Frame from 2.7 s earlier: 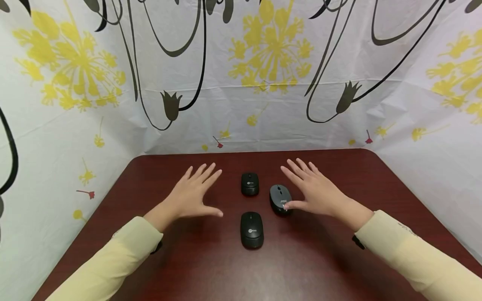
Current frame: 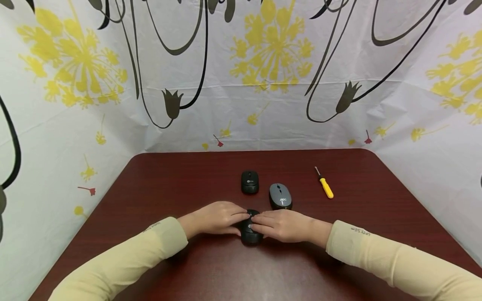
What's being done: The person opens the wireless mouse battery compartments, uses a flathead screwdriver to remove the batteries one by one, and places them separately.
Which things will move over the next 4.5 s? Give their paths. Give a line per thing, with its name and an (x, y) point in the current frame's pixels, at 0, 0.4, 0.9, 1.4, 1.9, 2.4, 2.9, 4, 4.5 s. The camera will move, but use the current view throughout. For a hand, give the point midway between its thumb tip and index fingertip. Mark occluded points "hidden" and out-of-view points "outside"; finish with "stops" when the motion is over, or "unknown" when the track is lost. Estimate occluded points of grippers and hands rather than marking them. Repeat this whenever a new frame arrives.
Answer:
black wireless mouse: (251, 228) (252, 225) (253, 217) (252, 209) (252, 207) (250, 209) (250, 214) (249, 218) (249, 219)
left hand: (249, 226) (251, 222) (251, 216) (251, 207) (249, 200) (248, 200) (250, 209) (251, 214) (251, 214)
right hand: (262, 232) (264, 225) (264, 217) (262, 205) (261, 195) (260, 194) (260, 200) (259, 199) (254, 206)

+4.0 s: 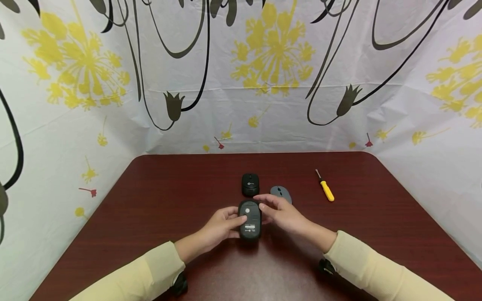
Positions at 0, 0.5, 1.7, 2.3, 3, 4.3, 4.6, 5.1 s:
curved black battery cover: (252, 206) (252, 207) (254, 207) (252, 204) (253, 200) (273, 201) (277, 210) (276, 227)
right hand: (260, 201) (255, 208) (253, 208) (252, 206) (255, 201) (276, 201) (280, 209) (279, 227)

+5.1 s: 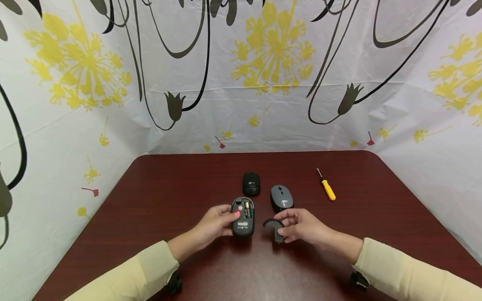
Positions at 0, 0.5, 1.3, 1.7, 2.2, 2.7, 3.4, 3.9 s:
curved black battery cover: (276, 227) (277, 236) stops
right hand: (280, 226) (282, 235) (283, 237) (284, 237) (284, 238) (286, 231) (300, 192) (326, 173)

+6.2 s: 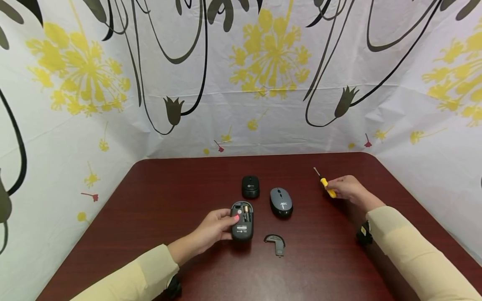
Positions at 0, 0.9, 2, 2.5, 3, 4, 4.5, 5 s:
black wireless mouse: (242, 221) (242, 222) (243, 223) (244, 224) (245, 225) (244, 224) (245, 226) (246, 230)
yellow-handled flathead screwdriver: (326, 185) (311, 176) (287, 178) (280, 181) (267, 184) (251, 198) (252, 193) (255, 188)
right hand: (331, 186) (318, 177) (296, 173) (286, 167) (273, 173) (251, 197) (253, 189) (257, 173)

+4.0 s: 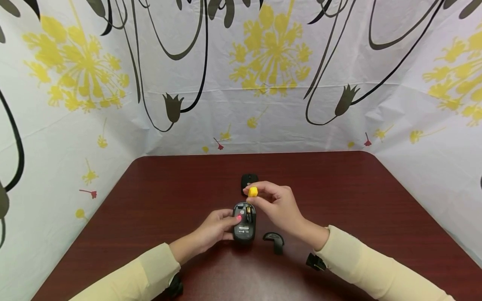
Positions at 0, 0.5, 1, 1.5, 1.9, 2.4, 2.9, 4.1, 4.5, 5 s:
yellow-handled flathead screwdriver: (252, 196) (253, 192) (256, 185) (257, 183) (258, 185) (256, 188) (255, 190) (256, 186) (257, 181) (253, 183)
right hand: (251, 195) (253, 187) (258, 172) (259, 169) (259, 174) (258, 178) (256, 179) (258, 174) (262, 166) (256, 170)

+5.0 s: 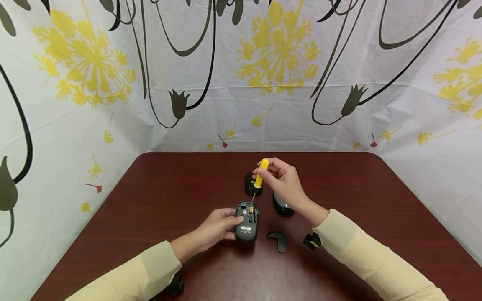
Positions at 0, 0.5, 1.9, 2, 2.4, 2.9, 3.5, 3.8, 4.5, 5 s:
yellow-handled flathead screwdriver: (259, 181) (257, 182) (260, 186) (260, 187) (261, 182) (259, 181) (263, 185) (262, 186) (263, 180) (277, 167)
right hand: (263, 169) (261, 170) (264, 175) (265, 176) (265, 170) (263, 168) (267, 173) (266, 175) (268, 168) (282, 151)

